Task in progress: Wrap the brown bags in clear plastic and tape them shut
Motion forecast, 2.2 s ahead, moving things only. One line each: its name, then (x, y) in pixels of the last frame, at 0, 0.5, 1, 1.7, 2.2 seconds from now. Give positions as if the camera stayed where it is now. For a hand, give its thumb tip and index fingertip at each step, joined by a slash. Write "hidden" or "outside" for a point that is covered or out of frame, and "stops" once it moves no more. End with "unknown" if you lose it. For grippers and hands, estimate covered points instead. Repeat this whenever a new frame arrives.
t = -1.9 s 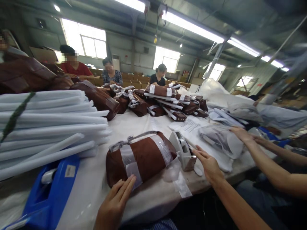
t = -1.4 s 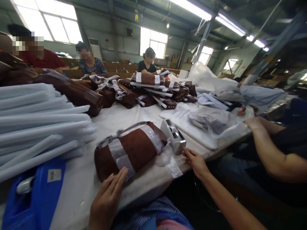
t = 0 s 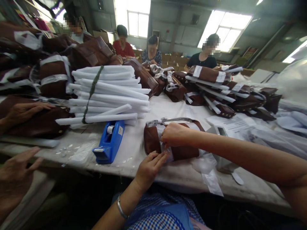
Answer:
brown bag with white bands: (174, 141) (176, 140) (180, 139) (180, 134) (172, 136)
left hand: (160, 161)/(168, 154) (160, 161)/(169, 154) (170, 162)/(173, 149) (156, 146)/(140, 127) (148, 145)/(135, 129)
right hand: (167, 146)/(167, 142) (168, 129)/(165, 124) (178, 137)/(175, 126) (211, 126)/(211, 120) (202, 129)/(203, 122)

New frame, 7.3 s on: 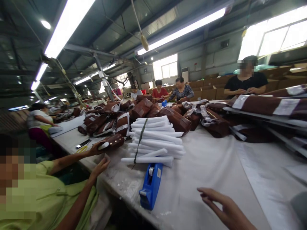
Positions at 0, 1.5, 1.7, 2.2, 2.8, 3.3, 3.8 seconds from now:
brown leather bag with coiled strap: hidden hidden (221, 157) (217, 191) (213, 211) (216, 216) (218, 201)
white foam tube: hidden hidden hidden hidden (188, 150) (188, 150) (176, 117)
left hand: (118, 162)/(118, 164) (139, 155)/(142, 156) (170, 190)/(172, 187) (200, 206)/(191, 178) outside/(218, 219) (195, 182)/(196, 170) (171, 135)/(172, 125)

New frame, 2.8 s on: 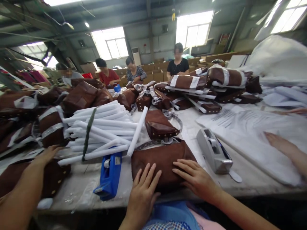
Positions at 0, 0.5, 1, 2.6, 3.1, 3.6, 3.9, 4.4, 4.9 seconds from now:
brown leather bag with coiled strap: (163, 165) (164, 167) (165, 156) hidden (160, 156) (155, 162) (160, 162) stops
brown studded leather bag: (161, 125) (161, 125) (162, 125) (126, 97) stops
white foam tube: (138, 131) (138, 131) (120, 99) (95, 108) stops
left hand: (157, 189)/(161, 171) (146, 153)/(146, 143) (119, 120)/(117, 109) unknown
right hand: (184, 178)/(173, 170) (171, 136)/(172, 124) (164, 117)/(163, 123) (136, 106)/(135, 106) (182, 177)/(172, 159) (182, 182)/(178, 164) (182, 177)/(177, 167) (189, 177)/(182, 172) (188, 176)/(182, 175)

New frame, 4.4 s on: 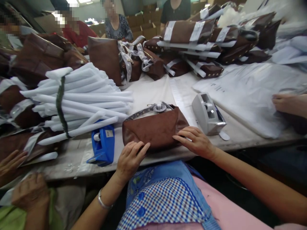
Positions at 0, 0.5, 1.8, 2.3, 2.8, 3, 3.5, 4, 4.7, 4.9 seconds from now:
left hand: (144, 152)/(149, 144) (143, 150)/(150, 149) (150, 143)/(165, 136) (155, 146)/(164, 140) (156, 147)/(163, 142) (156, 145)/(163, 141) (156, 145)/(163, 140) (155, 145)/(163, 140) (151, 145)/(161, 137) (151, 147)/(161, 137)
right hand: (182, 141)/(175, 137) (180, 140)/(175, 140) (185, 132)/(180, 134) (173, 132)/(167, 121) (163, 138)/(160, 125) (163, 137)/(159, 123) (153, 131)/(149, 117) (159, 122)/(155, 110) (167, 142)/(162, 130) (179, 150)/(173, 145)

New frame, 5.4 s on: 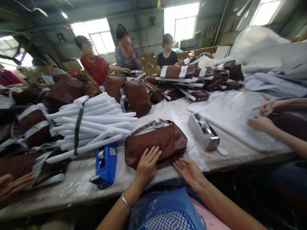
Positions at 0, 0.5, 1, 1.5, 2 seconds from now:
white foam tube: (98, 137) (98, 137) (96, 138) (155, 126) (174, 159)
left hand: (153, 161)/(161, 151) (156, 159)/(161, 152) (158, 159)/(162, 153) (155, 158)/(160, 151) (147, 158)/(161, 150)
right hand: (179, 159)/(180, 158) (163, 169)/(166, 177) (108, 134)/(102, 131) (184, 123)/(180, 117) (198, 154)/(194, 149)

